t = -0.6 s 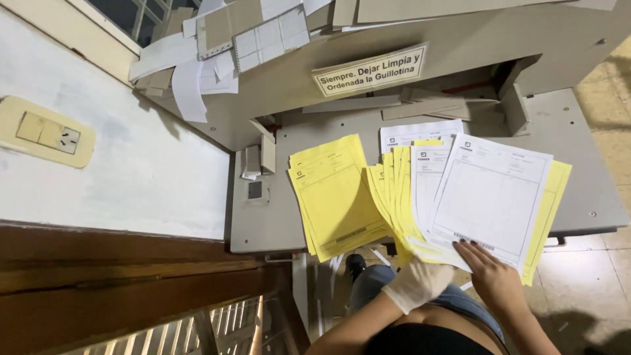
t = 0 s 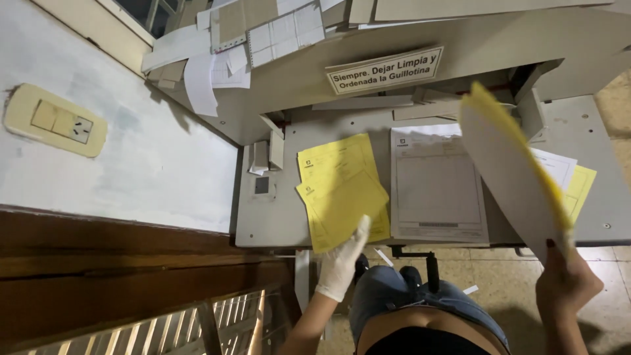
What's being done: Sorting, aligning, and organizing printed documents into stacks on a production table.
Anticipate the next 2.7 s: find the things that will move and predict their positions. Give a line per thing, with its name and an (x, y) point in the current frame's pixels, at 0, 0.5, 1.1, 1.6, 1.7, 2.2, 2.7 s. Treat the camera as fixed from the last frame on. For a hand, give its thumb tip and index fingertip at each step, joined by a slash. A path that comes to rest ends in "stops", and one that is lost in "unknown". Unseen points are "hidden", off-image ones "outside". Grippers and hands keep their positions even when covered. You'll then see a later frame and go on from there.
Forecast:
bunch of white and yellow forms: (515, 173) (549, 166) (475, 204) (480, 205) (483, 203) (542, 169) (564, 178)
yellow printed sheet: (342, 207) (416, 173) hidden hidden hidden hidden hidden
yellow printed sheet: hidden (341, 191) (341, 191) (341, 191) (344, 189) (383, 182) (358, 188)
left hand: (356, 239)/(369, 227) (450, 240)/(442, 215) (437, 254)/(440, 250) (382, 251)/(361, 213) (355, 249)/(345, 214) (398, 224)/(422, 210) (364, 225)/(365, 228)
right hand: (555, 240)/(556, 262) (576, 241)/(564, 257) (460, 273)/(451, 248) (485, 265)/(460, 242) (486, 257)/(472, 237) (556, 245)/(553, 257) (575, 255)/(568, 267)

